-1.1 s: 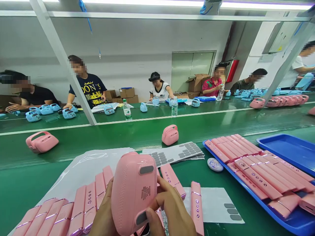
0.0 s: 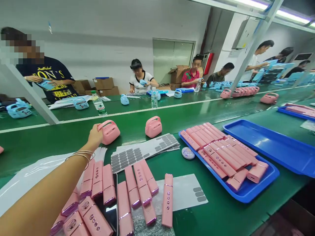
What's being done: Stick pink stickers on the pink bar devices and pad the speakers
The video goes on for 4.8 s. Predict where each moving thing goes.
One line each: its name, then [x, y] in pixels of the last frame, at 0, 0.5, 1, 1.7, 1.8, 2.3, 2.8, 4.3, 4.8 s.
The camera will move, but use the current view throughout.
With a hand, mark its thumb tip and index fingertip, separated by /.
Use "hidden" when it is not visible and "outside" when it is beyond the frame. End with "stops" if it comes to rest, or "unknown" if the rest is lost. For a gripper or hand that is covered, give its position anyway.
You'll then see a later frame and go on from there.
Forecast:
bunch of pink bar devices: hidden hidden outside outside outside outside outside outside [69, 220]
pink bar device: [34, 228] [34, 228] [34, 228] [34, 228] [34, 228] [34, 228] [34, 228] outside hidden
left hand: [106, 125]/[104, 125] [100, 143]/[97, 135] outside outside outside outside outside unknown

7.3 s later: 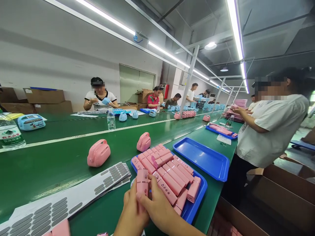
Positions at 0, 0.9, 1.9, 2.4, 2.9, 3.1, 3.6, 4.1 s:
bunch of pink bar devices: [143, 185] [111, 213] [162, 158] [162, 158] [162, 158] [162, 158] hidden hidden
right hand: [137, 196]/[139, 178] [154, 193]/[154, 177] [159, 192]/[160, 178] [159, 196]/[161, 180] outside unknown

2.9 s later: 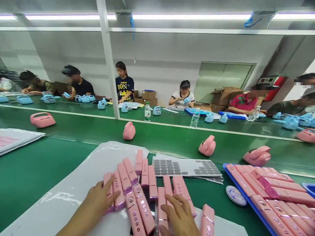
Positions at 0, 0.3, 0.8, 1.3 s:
pink bar device: [108, 187] [93, 189] [75, 202] outside
pink bar device: [119, 190] [101, 191] [89, 195] [94, 186]
left hand: [110, 195]/[114, 190] [96, 189]/[102, 179] [60, 216]/[72, 198] outside
right hand: [168, 219]/[161, 209] [125, 219]/[122, 208] [95, 197]/[88, 194] [70, 218]/[56, 218]

